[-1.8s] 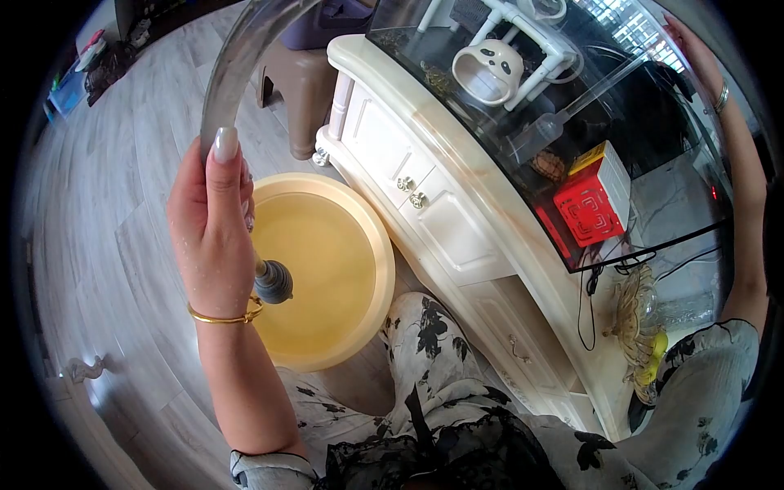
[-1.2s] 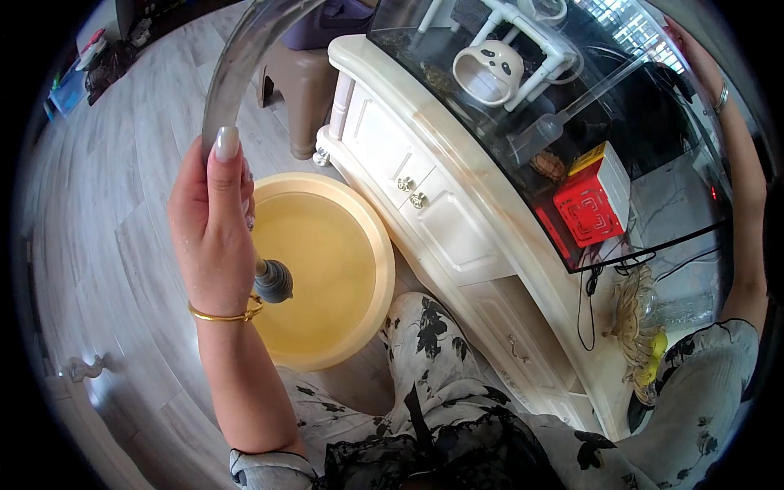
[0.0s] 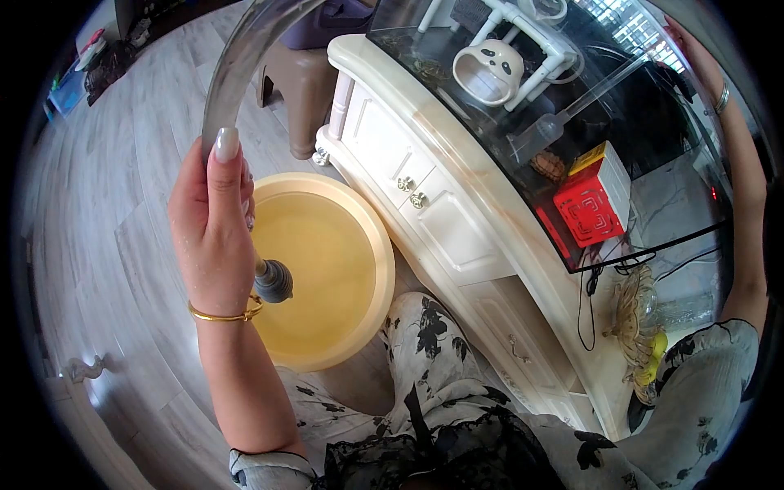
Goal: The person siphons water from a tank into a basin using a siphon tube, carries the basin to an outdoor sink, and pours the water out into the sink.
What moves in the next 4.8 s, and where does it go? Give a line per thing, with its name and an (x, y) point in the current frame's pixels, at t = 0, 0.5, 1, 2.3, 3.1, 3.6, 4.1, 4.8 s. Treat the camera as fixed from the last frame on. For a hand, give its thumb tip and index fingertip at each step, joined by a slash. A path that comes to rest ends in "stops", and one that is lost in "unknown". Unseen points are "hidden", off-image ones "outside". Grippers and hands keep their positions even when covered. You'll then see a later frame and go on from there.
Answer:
clear siphon tube with grey bulb: (233, 69) (233, 69) (233, 69) (234, 70) (235, 70) (319, 20) outside (225, 59)
right hand: (671, 23)/(656, 27) (670, 21)/(660, 29) (670, 21)/(660, 30) (668, 21)/(659, 33) (670, 21)/(657, 28) (662, 15)/(651, 31) outside/(637, 13) (650, 4)/(637, 4)

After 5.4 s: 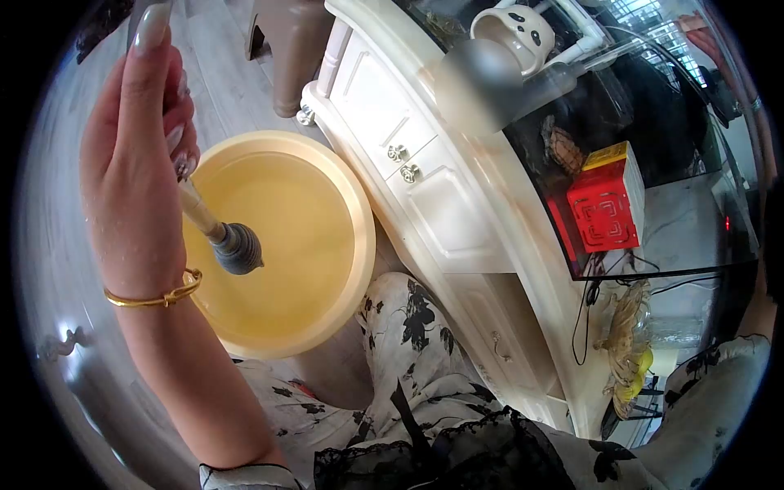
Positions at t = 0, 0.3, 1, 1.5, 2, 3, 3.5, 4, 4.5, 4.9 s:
left hand: (158, 41)/(194, 68) (162, 43)/(194, 69) (158, 56)/(190, 80) (157, 54)/(185, 84) (155, 55)/(186, 83) stops

